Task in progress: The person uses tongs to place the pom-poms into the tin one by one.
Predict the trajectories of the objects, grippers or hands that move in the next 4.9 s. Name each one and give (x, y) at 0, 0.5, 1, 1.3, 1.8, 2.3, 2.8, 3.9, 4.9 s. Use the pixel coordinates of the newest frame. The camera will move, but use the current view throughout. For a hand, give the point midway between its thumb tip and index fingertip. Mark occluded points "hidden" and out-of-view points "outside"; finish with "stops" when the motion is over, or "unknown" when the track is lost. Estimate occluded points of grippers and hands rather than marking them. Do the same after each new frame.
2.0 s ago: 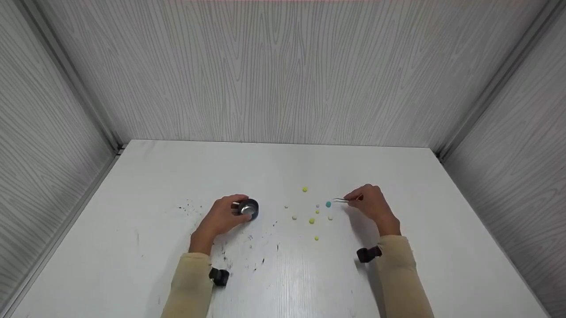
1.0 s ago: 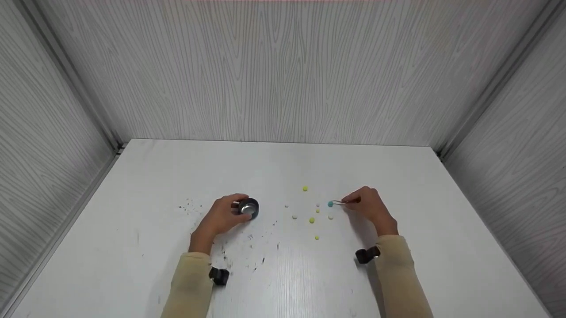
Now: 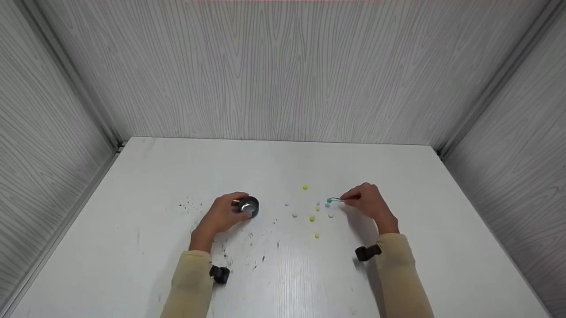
metal tweezers: (345, 198) (341, 197) (328, 200) (317, 201) (296, 197) (278, 199) (271, 200) (281, 197) (316, 202)
blue pom-pom: (329, 201) (324, 200) (312, 203) (302, 203) (279, 200) (262, 203) (256, 204) stops
right hand: (340, 196) (335, 195) (322, 197) (311, 198) (290, 194) (273, 194) (267, 195) (277, 193) (310, 200)

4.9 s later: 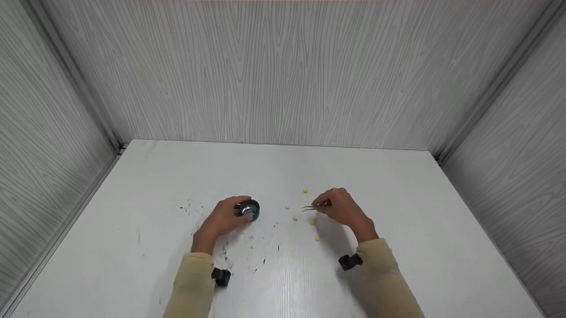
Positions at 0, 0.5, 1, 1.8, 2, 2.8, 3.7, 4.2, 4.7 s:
metal tweezers: (317, 206) (325, 209) (327, 212) (329, 214) (329, 215) (328, 216) (327, 215) (318, 212) (298, 204)
yellow pom-pom: (313, 223) (313, 223) (313, 223) (313, 223) (313, 223) (312, 222) (311, 221) (301, 217) (282, 209)
right hand: (310, 204) (320, 208) (321, 209) (325, 212) (324, 213) (323, 214) (322, 213) (312, 209) (294, 201)

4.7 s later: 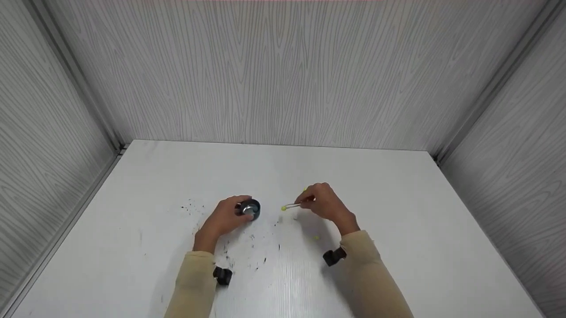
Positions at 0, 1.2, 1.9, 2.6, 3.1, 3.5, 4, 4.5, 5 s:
metal tweezers: (299, 203) (267, 202) (270, 198) (311, 186) (317, 186) (318, 187) (319, 188) (318, 187) (311, 186)
yellow pom-pom: (283, 208) (254, 206) hidden hidden hidden hidden hidden hidden hidden
right hand: (295, 200) (264, 197) (268, 194) (307, 183) (314, 182) (315, 182) (315, 185) (315, 184) (307, 183)

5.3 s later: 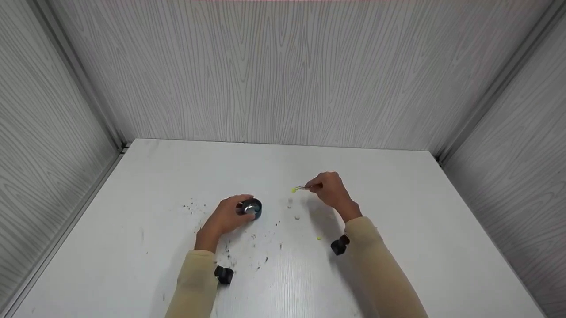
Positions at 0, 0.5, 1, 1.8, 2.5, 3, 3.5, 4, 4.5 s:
metal tweezers: (309, 186) (296, 189) (285, 193) (271, 199) (272, 198) (296, 195) (309, 204) (312, 208) (313, 209)
yellow pom-pom: (294, 190) (281, 192) (270, 197) (256, 204) (250, 206) stops
right hand: (305, 183) (293, 185) (282, 188) (268, 194) (269, 193) (291, 192) (304, 201) (307, 205) (308, 205)

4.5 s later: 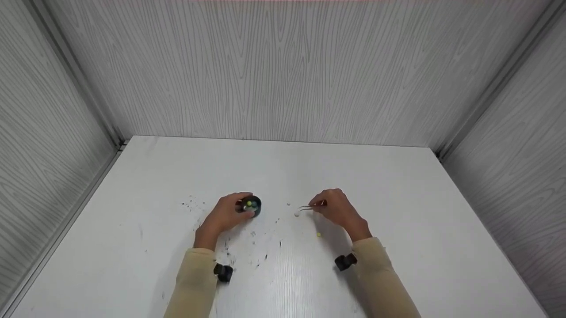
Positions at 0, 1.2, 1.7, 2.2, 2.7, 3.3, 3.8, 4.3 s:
metal tweezers: (312, 207) (311, 209) (310, 209) (310, 209) (310, 208) (308, 205) (293, 198) (272, 199)
white pom-pom: (296, 215) (296, 215) (297, 214) (297, 215) (295, 214) (292, 209) (277, 203) (257, 204)
right hand: (308, 203) (307, 206) (307, 207) (306, 206) (306, 205) (303, 201) (287, 195) (268, 194)

